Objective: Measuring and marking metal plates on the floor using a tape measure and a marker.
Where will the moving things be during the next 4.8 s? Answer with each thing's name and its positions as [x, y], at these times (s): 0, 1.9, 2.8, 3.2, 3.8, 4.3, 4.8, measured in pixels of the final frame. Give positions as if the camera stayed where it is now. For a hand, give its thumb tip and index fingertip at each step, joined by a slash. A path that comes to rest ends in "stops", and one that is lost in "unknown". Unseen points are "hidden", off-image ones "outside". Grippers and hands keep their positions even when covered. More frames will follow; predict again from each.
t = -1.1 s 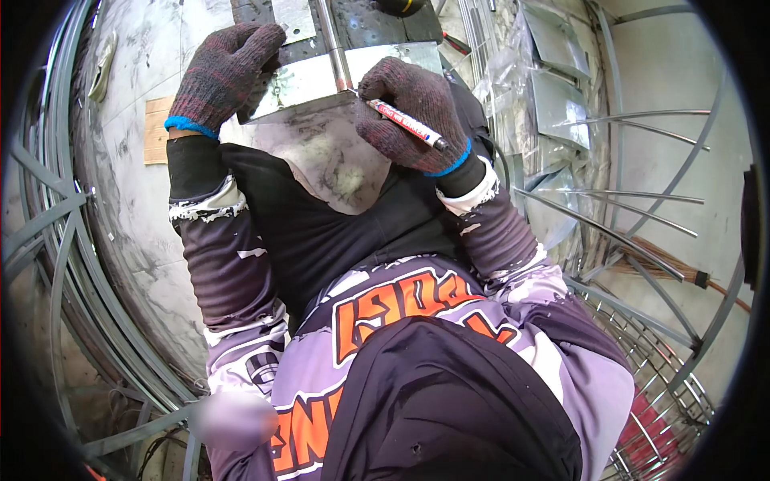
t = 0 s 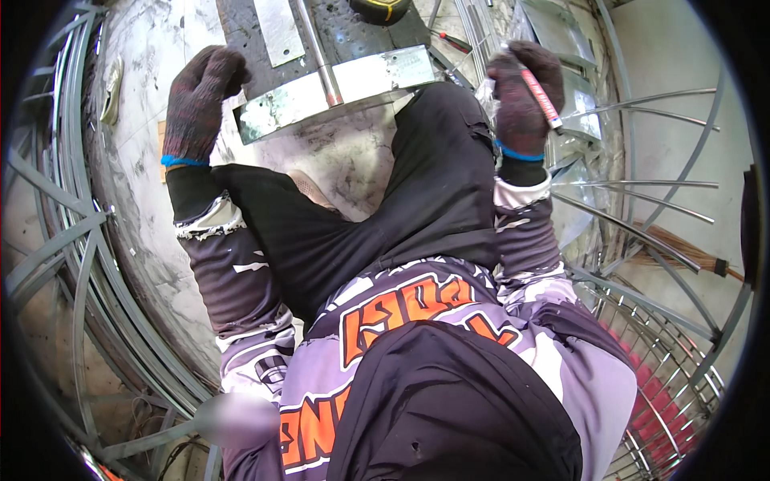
red and white marker pen: [540, 96] outside [525, 38] [517, 38] [520, 54] stops
yellow and black tape measure: [380, 10] outside [489, 47] [487, 48] [490, 56] stops
left hand: [226, 53]/[241, 55] [259, 84]/[259, 52] [213, 117]/[220, 116] [218, 120]/[224, 119] [222, 112]/[228, 113] stops
right hand: [498, 60]/[509, 49] [388, 38]/outside [488, 57]/[491, 34] [478, 62]/[479, 25] [478, 76]/[480, 33] stops

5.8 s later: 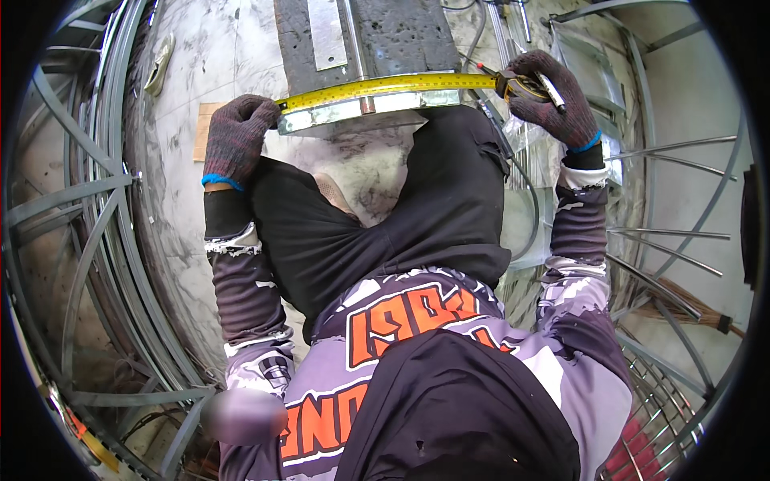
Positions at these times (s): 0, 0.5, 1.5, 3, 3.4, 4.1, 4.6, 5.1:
red and white marker pen: [551, 91] [551, 95] [552, 97] [544, 100] [550, 102] [495, 175] outside outside
yellow and black tape measure: [520, 87] [520, 89] [517, 94] [522, 96] [521, 95] [463, 180] outside outside
left hand: [271, 104]/[274, 107] [273, 110]/[276, 114] [271, 113]/[276, 121] [269, 116]/[269, 127] [274, 114]/[275, 126] [396, 184]/[391, 178] [340, 127]/[341, 123] [282, 141]/[280, 126]
right hand: [509, 105]/[517, 71] [510, 105]/[515, 72] [511, 110]/[513, 72] [507, 117]/[509, 78] [509, 119]/[513, 76] [462, 208]/[456, 154] outside outside

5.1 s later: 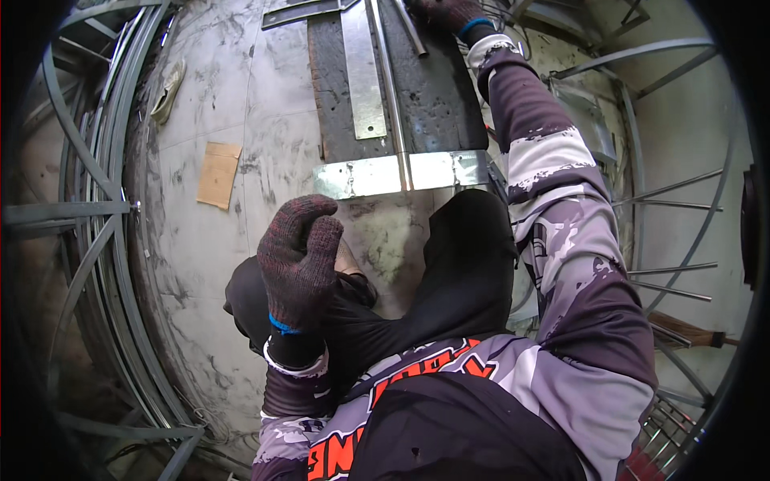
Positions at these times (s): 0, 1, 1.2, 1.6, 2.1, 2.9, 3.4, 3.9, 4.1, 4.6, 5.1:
red and white marker pen: [501, 70] [537, 186] [531, 187] [517, 216] [514, 220] [505, 215] [470, 181] [461, 182] [499, 170] [457, 182] [455, 176]
yellow and black tape measure: [459, 23] [437, 14] stops
steel try square: [360, 58] [360, 58] [360, 58] [360, 58] [360, 58] [360, 58] [360, 53] [315, 68] [248, 1] [346, 91] [365, 96]
translucent marker cap: hidden [395, 187] [418, 202] [461, 227] hidden hidden [458, 133] [452, 136] [494, 118] [449, 137] [448, 134]
left hand: [333, 222]/[330, 205] [406, 198]/[400, 141] [413, 211]/[423, 160] [441, 235]/[455, 201] [457, 248]/[467, 235] [459, 222]/[458, 192] [304, 26]/outside [257, 41]/[262, 29] [197, 41]/[196, 30] [336, 136]/[326, 126] [348, 147]/[342, 128]
right hand: outside [541, 174]/[505, 165] [509, 180]/[493, 178] [480, 224]/[476, 223] [483, 218]/[464, 214] [498, 209]/[451, 173] [455, 196]/[457, 151] [450, 196]/[448, 154] [479, 178]/[489, 137] [447, 192]/[447, 153] [436, 195]/[439, 155]

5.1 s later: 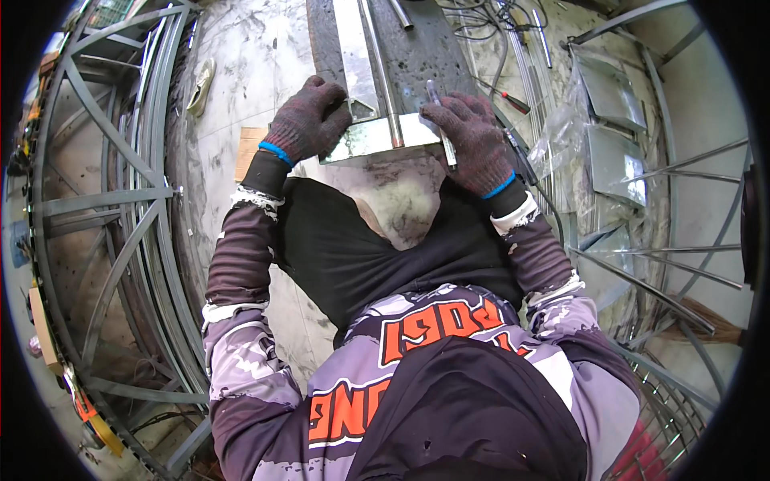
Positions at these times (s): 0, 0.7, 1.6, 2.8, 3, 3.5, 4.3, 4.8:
left hand: [345, 115]/[340, 100] [351, 121]/[342, 98] [355, 121]/[344, 100] stops
right hand: [430, 150]/[424, 110] [423, 153]/[425, 109] [432, 145]/[419, 121] [429, 147]/[419, 116] [428, 150]/[416, 119] [427, 153]/[416, 120] stops

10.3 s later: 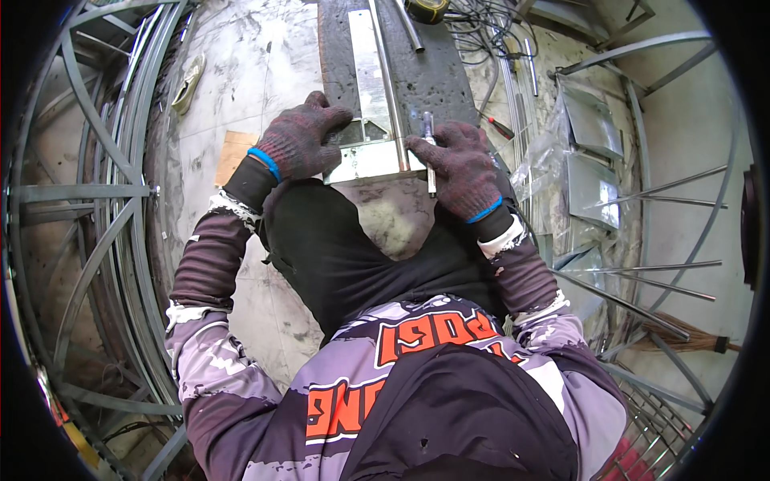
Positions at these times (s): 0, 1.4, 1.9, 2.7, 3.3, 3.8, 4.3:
left hand: [333, 151]/[343, 117] [333, 134]/[327, 128] stops

